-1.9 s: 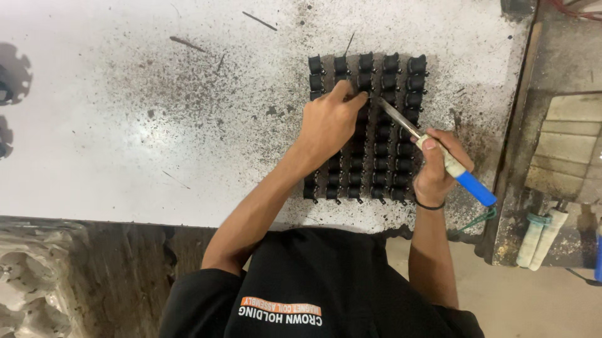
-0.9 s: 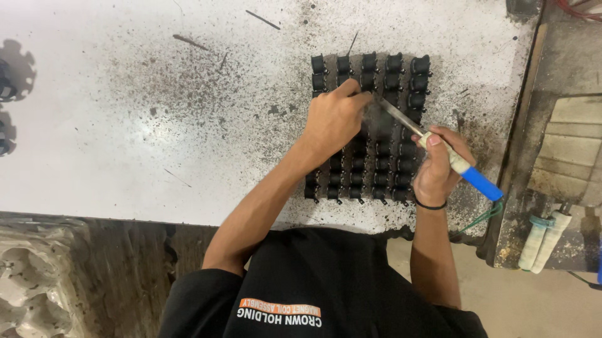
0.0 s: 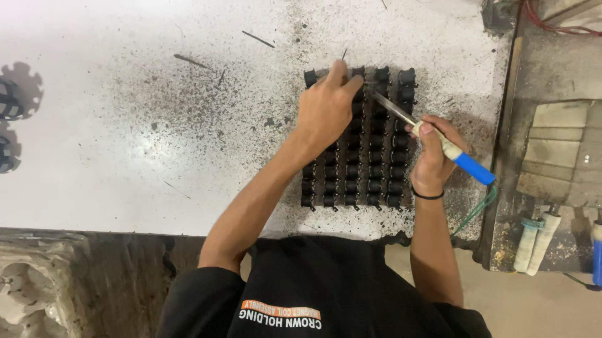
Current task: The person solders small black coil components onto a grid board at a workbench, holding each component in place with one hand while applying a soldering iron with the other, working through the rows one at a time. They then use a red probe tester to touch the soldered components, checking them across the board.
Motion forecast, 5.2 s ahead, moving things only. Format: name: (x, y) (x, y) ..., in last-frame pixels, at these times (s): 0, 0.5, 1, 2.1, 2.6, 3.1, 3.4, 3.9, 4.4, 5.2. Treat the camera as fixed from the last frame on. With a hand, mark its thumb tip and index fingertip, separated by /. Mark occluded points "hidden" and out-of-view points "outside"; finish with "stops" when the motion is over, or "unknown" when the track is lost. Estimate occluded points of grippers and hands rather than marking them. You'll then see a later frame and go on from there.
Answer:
soldering iron with blue and long cream handle: (439, 142) (440, 139) (442, 141) (438, 125) (437, 123) (439, 122) (440, 122) (442, 122) (452, 123) (451, 133)
left hand: (349, 86)/(363, 72) (351, 95)/(356, 93) (353, 96)/(360, 93) (346, 77)/(362, 65) (352, 77)/(364, 69) (355, 77)/(357, 76) (359, 83)/(359, 79) (353, 77)/(359, 75) (356, 72)/(357, 67) (357, 87)/(359, 83)
right hand: (428, 128)/(427, 119) (429, 122)/(426, 114) (432, 124)/(429, 116) (423, 108)/(424, 100) (424, 105)/(423, 96) (425, 105)/(424, 97) (427, 104)/(425, 97) (430, 103)/(428, 96) (441, 106)/(439, 98) (438, 115)/(435, 107)

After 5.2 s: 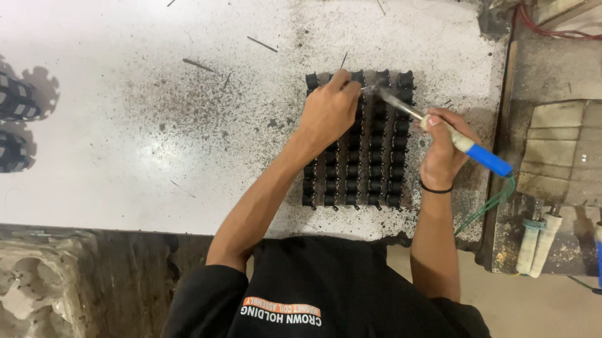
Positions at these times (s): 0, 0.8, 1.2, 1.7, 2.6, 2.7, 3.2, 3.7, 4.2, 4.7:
soldering iron with blue and long cream handle: (450, 134) (454, 126) (458, 124) (455, 127) (464, 126) (473, 136) (452, 141) (456, 140) (458, 143) (466, 142)
left hand: (358, 89)/(359, 86) (371, 82)/(381, 76) (380, 74)/(382, 75) (377, 81)/(380, 80) (380, 75)/(379, 71) (375, 79)/(374, 74) (371, 95)/(378, 91) (374, 95)/(378, 92) (373, 95)/(378, 93) (375, 92)/(376, 85)
right hand: (437, 116)/(434, 109) (443, 111)/(440, 104) (446, 108)/(441, 101) (444, 109)/(440, 104) (454, 109)/(452, 102) (466, 117)/(461, 111) (440, 125)/(437, 116) (443, 123)/(440, 118) (447, 125)/(445, 117) (455, 126)/(451, 119)

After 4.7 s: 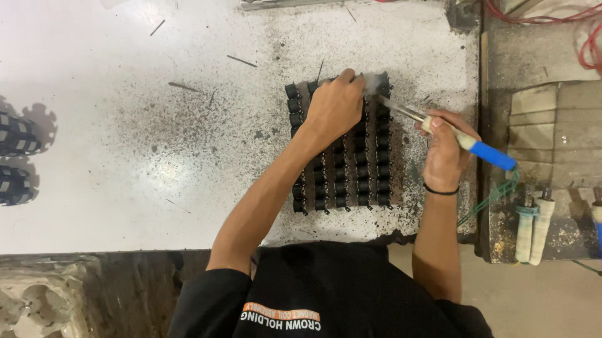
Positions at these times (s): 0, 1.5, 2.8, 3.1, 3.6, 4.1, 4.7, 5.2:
soldering iron with blue and long cream handle: (451, 135) (446, 156) (445, 171) (447, 175) (443, 174) (445, 192) stops
left hand: (357, 95)/(358, 89) (358, 117)/(365, 112) (358, 136)/(363, 130) (359, 135)/(366, 128) (362, 130)/(365, 126) (357, 152)/(362, 142) (359, 155)/(367, 145) (358, 149)/(367, 141)
right hand: (438, 121)/(434, 114) (438, 140)/(434, 134) (436, 158)/(429, 149) (437, 161)/(433, 152) (430, 161)/(429, 152) (436, 180)/(434, 170) stops

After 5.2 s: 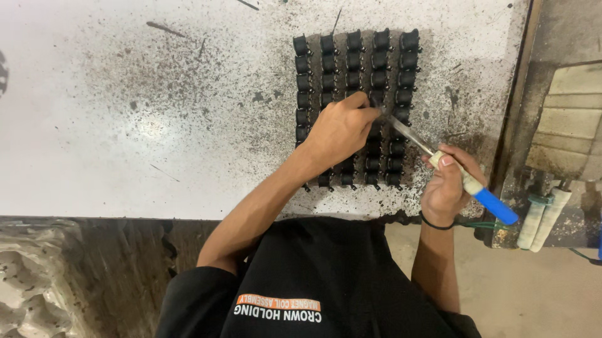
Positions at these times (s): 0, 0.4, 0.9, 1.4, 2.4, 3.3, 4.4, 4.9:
soldering iron with blue and long cream handle: (456, 172) (457, 174) (477, 172) (456, 192) (462, 188) (461, 207) (466, 199) (463, 207)
left hand: (368, 121)/(379, 113) (369, 120)/(375, 116) (370, 119)/(375, 107) (364, 144)/(376, 133) (370, 138)/(375, 133) (363, 159)/(374, 146) stops
right hand: (451, 159)/(449, 147) (451, 161)/(451, 148) (465, 158)/(464, 152) (449, 182)/(453, 172) (453, 176)/(453, 166) (454, 195)/(451, 185) (455, 188)/(450, 180) (453, 196)/(455, 183)

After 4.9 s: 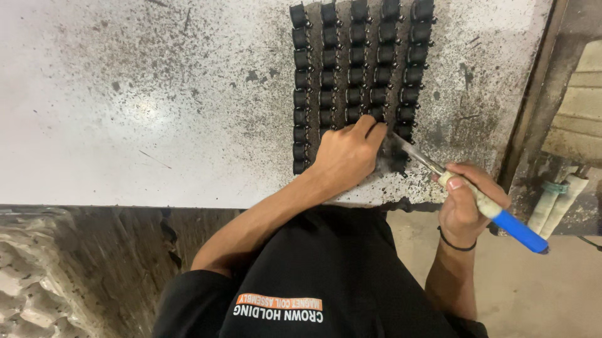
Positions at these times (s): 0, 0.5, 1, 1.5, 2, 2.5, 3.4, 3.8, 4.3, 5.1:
soldering iron with blue and long cream handle: (470, 195) (466, 219) (470, 206) (470, 207) (463, 213) (463, 217) (457, 231) (463, 225) (461, 234) (557, 255)
left hand: (371, 143)/(380, 130) (362, 165)/(377, 148) (367, 172)/(375, 152) (370, 169)/(378, 151) (364, 168)/(376, 149) (367, 164)/(379, 146) (361, 186)/(374, 167) (368, 187)/(375, 167) (361, 183)/(370, 168) (358, 194)/(382, 178)
right hand: (461, 183)/(463, 170) (454, 211)/(455, 195) (462, 197)/(454, 188) (460, 200)/(453, 188) (452, 205)/(453, 191) (449, 207)/(447, 191) (451, 225)/(451, 211) (459, 216)/(452, 205) (448, 225)/(449, 212) (559, 249)/(546, 240)

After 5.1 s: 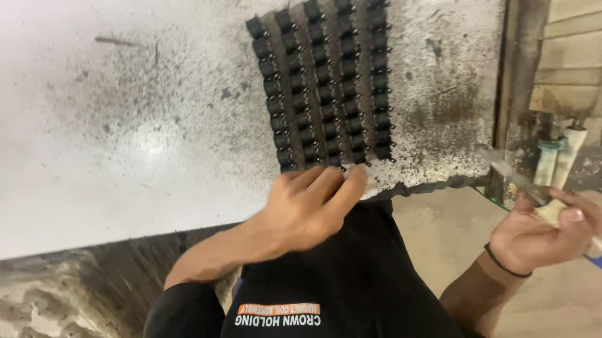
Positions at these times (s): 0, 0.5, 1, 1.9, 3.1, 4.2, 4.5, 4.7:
soldering iron with blue and long cream handle: (563, 216) outside outside stops
soldering iron with blue handle and short cream collar: hidden outside outside (417, 131) (447, 49) (453, 46) (445, 48) (446, 47)
thin solder wire: hidden hidden (373, 201) hidden (285, 137) stops
left hand: (342, 189)/(359, 170) (296, 149)/(297, 139) (370, 198)/(377, 196) (415, 157)/(424, 156) (348, 8)/outside (353, 6)/(356, 2) stops
right hand: (571, 209)/(557, 201) (599, 207)/(572, 188) (573, 144)/(597, 138) (371, 191)/(395, 159) (436, 47)/(436, 33) (441, 46)/(442, 31) (437, 45)/(438, 30) (435, 46)/(436, 29)

